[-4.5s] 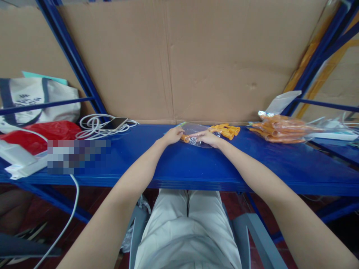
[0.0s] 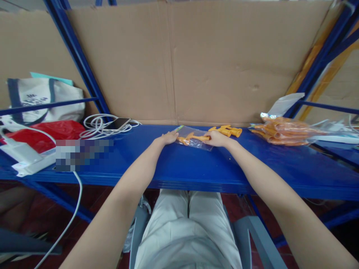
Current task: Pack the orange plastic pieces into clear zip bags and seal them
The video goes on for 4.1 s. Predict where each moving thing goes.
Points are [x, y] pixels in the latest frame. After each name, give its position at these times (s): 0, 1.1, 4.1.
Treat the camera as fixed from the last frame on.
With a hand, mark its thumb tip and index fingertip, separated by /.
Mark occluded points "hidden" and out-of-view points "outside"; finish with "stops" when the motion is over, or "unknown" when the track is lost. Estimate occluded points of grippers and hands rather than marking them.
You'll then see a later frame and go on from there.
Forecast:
orange plastic piece: [183, 140] [194, 145] [181, 143]
orange plastic piece: [198, 137] [198, 135] [184, 135]
orange plastic piece: [225, 132] [225, 132] [203, 135]
left hand: [178, 133]/[178, 130] [188, 139]/[190, 136] [177, 131]/[178, 131]
right hand: [204, 142]/[202, 140] [205, 137]/[201, 137] [210, 136]/[209, 136]

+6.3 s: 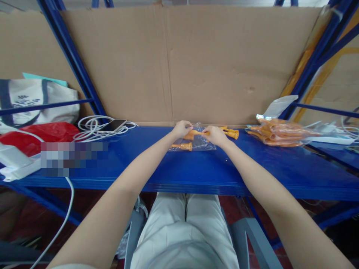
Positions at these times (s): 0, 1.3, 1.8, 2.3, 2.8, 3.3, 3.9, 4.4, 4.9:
clear zip bag with colorful header: [194, 140] [191, 138] [191, 139] [191, 139] [191, 139] [191, 140] [190, 139] [186, 137] [177, 136]
orange plastic piece: [183, 146] hidden hidden [185, 145] [185, 145] [184, 144] [186, 144] [183, 142] [176, 141]
orange plastic piece: [187, 137] hidden hidden [186, 138] [186, 138] [186, 138] [186, 139] [183, 138] [176, 137]
orange plastic piece: [198, 133] [193, 131] [192, 134] [192, 134] [191, 135] [191, 136] [192, 136] [188, 134] [180, 133]
orange plastic piece: [231, 134] [231, 134] [231, 134] [231, 134] [231, 134] [231, 134] [231, 134] [221, 131] [210, 140]
right hand: [203, 134]/[201, 133] [202, 132]/[205, 131] [197, 139]/[200, 132] [201, 138]/[197, 130] [199, 139]/[193, 136] [199, 141]/[196, 139] [194, 145]/[192, 142] [224, 131]/[222, 129] [216, 135]/[212, 130]

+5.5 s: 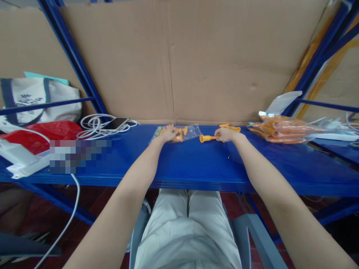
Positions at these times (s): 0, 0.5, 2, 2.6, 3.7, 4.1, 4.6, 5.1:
clear zip bag with colorful header: [178, 134] [180, 133] [190, 135] stops
orange plastic piece: [177, 139] [175, 138] [184, 140] [185, 140] hidden hidden hidden hidden
orange plastic piece: [211, 137] [210, 129] [194, 133] [193, 133] [189, 133] [189, 133] hidden hidden
orange plastic piece: [231, 128] [231, 128] [231, 128] [229, 127] [221, 136] [220, 129] [203, 132] [202, 131]
left hand: [176, 130]/[177, 131] [168, 126]/[166, 126] [177, 126]/[179, 127] [179, 131]/[181, 131] [176, 129]/[176, 130] [175, 129]/[174, 128] stops
right hand: [219, 140]/[214, 139] [218, 129]/[215, 127] [203, 135]/[198, 133] [222, 127]/[219, 123] [228, 137]/[223, 135] [229, 131]/[224, 128] [212, 133]/[207, 132] [210, 129]/[210, 127]

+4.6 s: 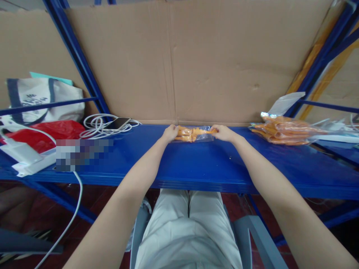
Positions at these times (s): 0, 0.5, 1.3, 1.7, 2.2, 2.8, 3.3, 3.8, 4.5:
clear zip bag with colorful header: [192, 134] [193, 135] [193, 135] [193, 135] [192, 137] [196, 147] [195, 147] [196, 149] [197, 150]
orange plastic piece: [205, 132] [205, 132] [197, 133] [197, 133] [196, 134] hidden hidden hidden hidden
left hand: [177, 127]/[177, 129] [178, 126]/[179, 129] [184, 127]/[183, 128] [184, 130]/[185, 127] [185, 127]/[185, 132] [181, 129]/[181, 129] [183, 135]/[181, 132] [181, 135]/[184, 132] [181, 132]/[189, 134]
right hand: [213, 133]/[208, 132] [212, 130]/[211, 128] [202, 138]/[202, 132] [204, 131]/[206, 135] [205, 132]/[206, 134] [207, 130]/[211, 137] [208, 135]/[209, 133] [207, 136]/[205, 133] [203, 132]/[209, 138]

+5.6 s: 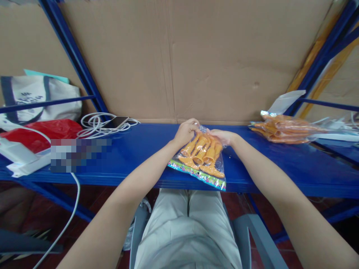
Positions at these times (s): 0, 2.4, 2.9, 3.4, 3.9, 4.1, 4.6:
clear zip bag with colorful header: [201, 156] [288, 124] [284, 119] stops
left hand: [194, 130]/[201, 135] [183, 128]/[190, 127] [170, 127]/[169, 119] [137, 128]/[121, 124] [134, 128]/[121, 125] [134, 126]/[121, 124] [166, 117]/[164, 114]
right hand: [199, 131]/[199, 139] [255, 108]/[259, 103] [215, 136]/[215, 133] stops

